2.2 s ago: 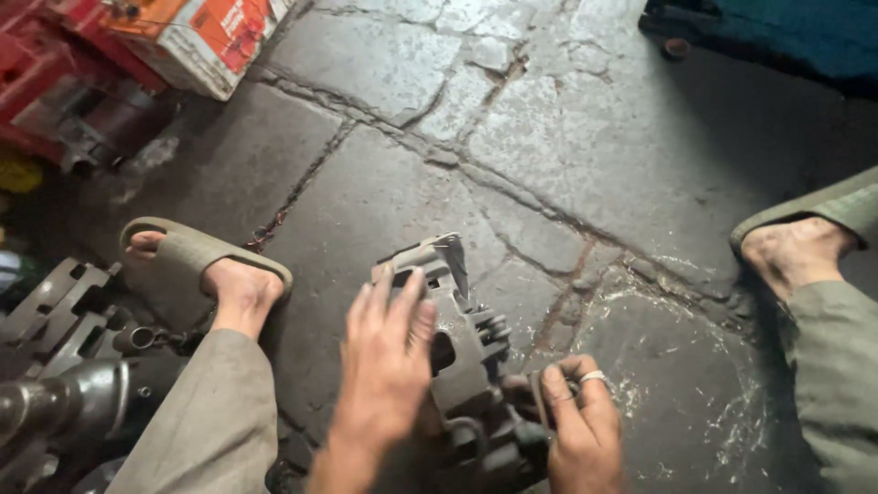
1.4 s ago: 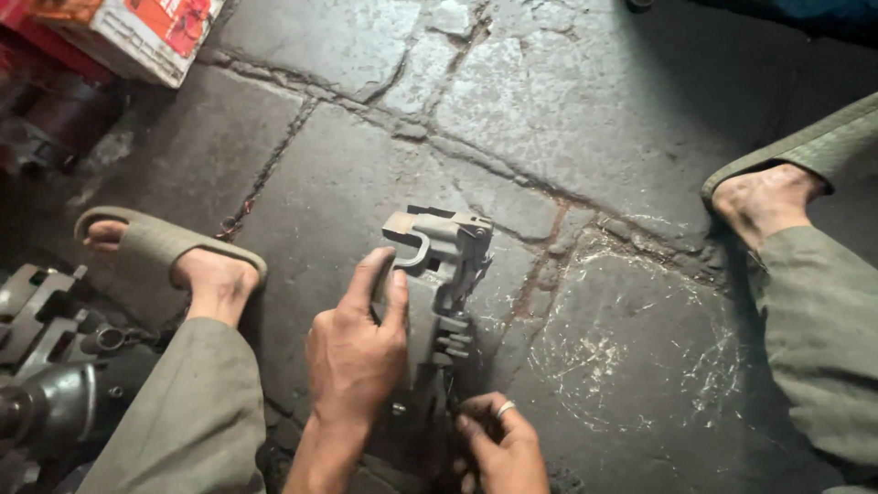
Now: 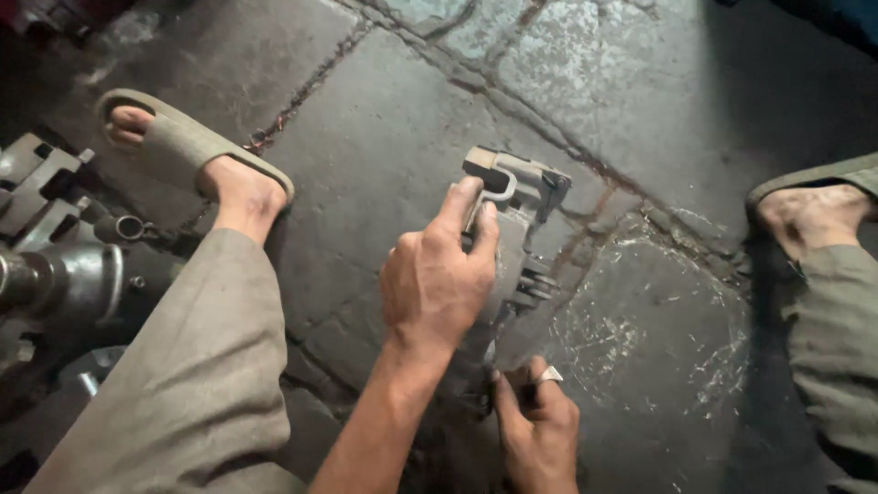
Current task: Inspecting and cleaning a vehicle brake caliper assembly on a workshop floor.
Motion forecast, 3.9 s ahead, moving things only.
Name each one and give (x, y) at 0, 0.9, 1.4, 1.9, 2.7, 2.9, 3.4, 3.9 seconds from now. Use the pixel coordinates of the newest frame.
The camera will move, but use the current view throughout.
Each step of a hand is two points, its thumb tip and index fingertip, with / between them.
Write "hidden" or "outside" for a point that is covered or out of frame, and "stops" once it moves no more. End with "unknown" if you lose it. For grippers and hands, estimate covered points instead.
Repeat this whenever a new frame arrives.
grey metal brake caliper assembly: (505, 261) (512, 258) (511, 261) (515, 264) (515, 260) (518, 268) (512, 263) (519, 275)
dark piece of sandpaper: (519, 384) (529, 395) (521, 380) (541, 375) (521, 322) (519, 353) (517, 328) (522, 340)
left hand: (495, 210)/(479, 179) (499, 207)/(483, 177) (498, 206)/(483, 176) (500, 210)/(485, 176) (500, 206)/(484, 174) (503, 215)/(487, 180) (501, 214)/(486, 185) (504, 228)/(490, 193)
right hand: (499, 382)/(509, 386) (507, 379)/(522, 380) (503, 385)/(515, 380) (522, 365)/(527, 379) (504, 334)/(510, 340) (502, 349)/(507, 349) (508, 337)/(509, 341) (515, 331)/(508, 334)

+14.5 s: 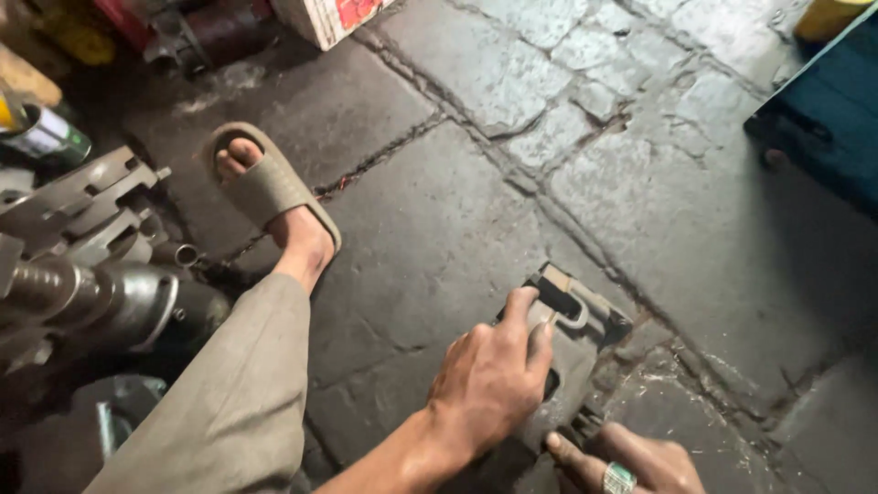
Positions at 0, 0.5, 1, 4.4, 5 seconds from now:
grey metal brake caliper assembly: (562, 377) (566, 371) (565, 373) (482, 352) (482, 352)
dark piece of sandpaper: (571, 450) (598, 386) (587, 401) outside (817, 405)
right hand: (578, 443)/(570, 417) (592, 399)/(594, 380) (591, 399)/(587, 377) outside (810, 422)/(724, 361)

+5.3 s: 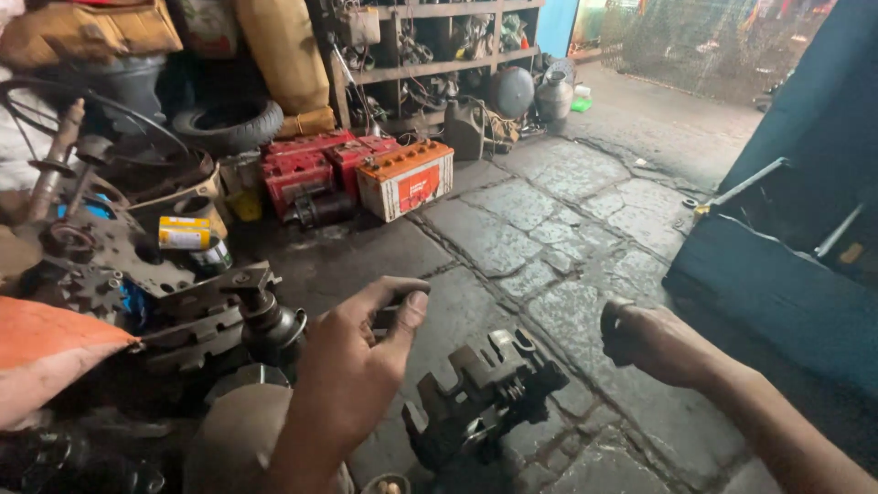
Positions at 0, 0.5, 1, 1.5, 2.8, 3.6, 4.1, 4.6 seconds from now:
grey metal brake caliper assembly: (480, 405) (480, 405) (504, 421) (504, 430) (517, 412) (513, 410) (508, 418) (507, 416)
dark piece of sandpaper: (613, 329) (563, 403) (496, 405) (481, 379) (490, 386) (490, 387) (482, 382) (478, 378)
left hand: (430, 309)/(427, 299) (412, 343)/(412, 344) (450, 340)/(445, 346) (450, 345)/(449, 363) (464, 344)/(458, 363) stops
right hand: (611, 345)/(609, 337) (557, 409)/(553, 399) (509, 390)/(521, 378) (486, 368)/(490, 357) (492, 364)/(496, 364) (495, 370)/(503, 373) (490, 364)/(497, 362) (486, 366)/(490, 361)

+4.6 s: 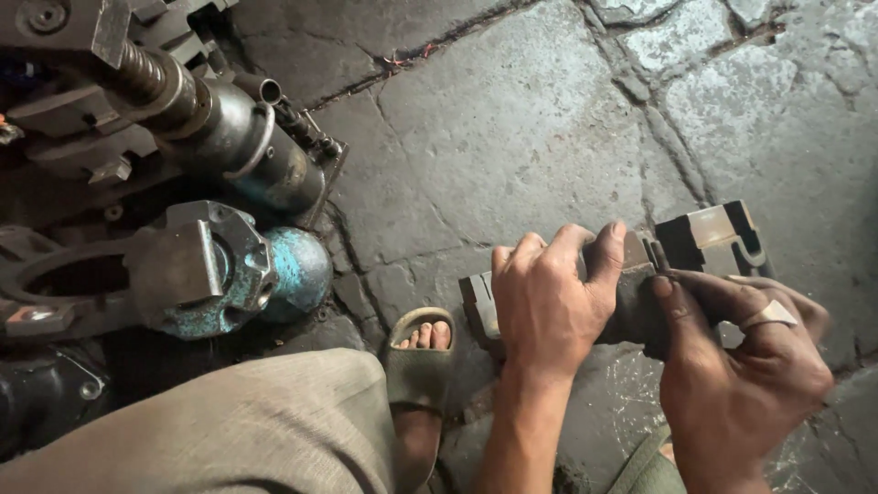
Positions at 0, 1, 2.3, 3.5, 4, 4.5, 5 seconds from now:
grey metal brake caliper assembly: (620, 281) (621, 280) (629, 297) (631, 299) (611, 279) (617, 282) (625, 289)
dark piece of sandpaper: (642, 309) (640, 294) (647, 325) (667, 350) (625, 299) (642, 314) (674, 338)
left hand: (622, 230)/(589, 253) (615, 224)/(597, 248) (615, 234)/(590, 256) (617, 234)/(593, 256) (607, 221)/(581, 246) (606, 217)/(584, 245) (612, 222)/(587, 243)
right hand: (667, 287)/(683, 280) (649, 267)/(669, 269) (656, 314)/(675, 323) (664, 336)/(679, 337) (638, 288)/(650, 286) (671, 294)/(694, 295) (672, 315)/(688, 315)

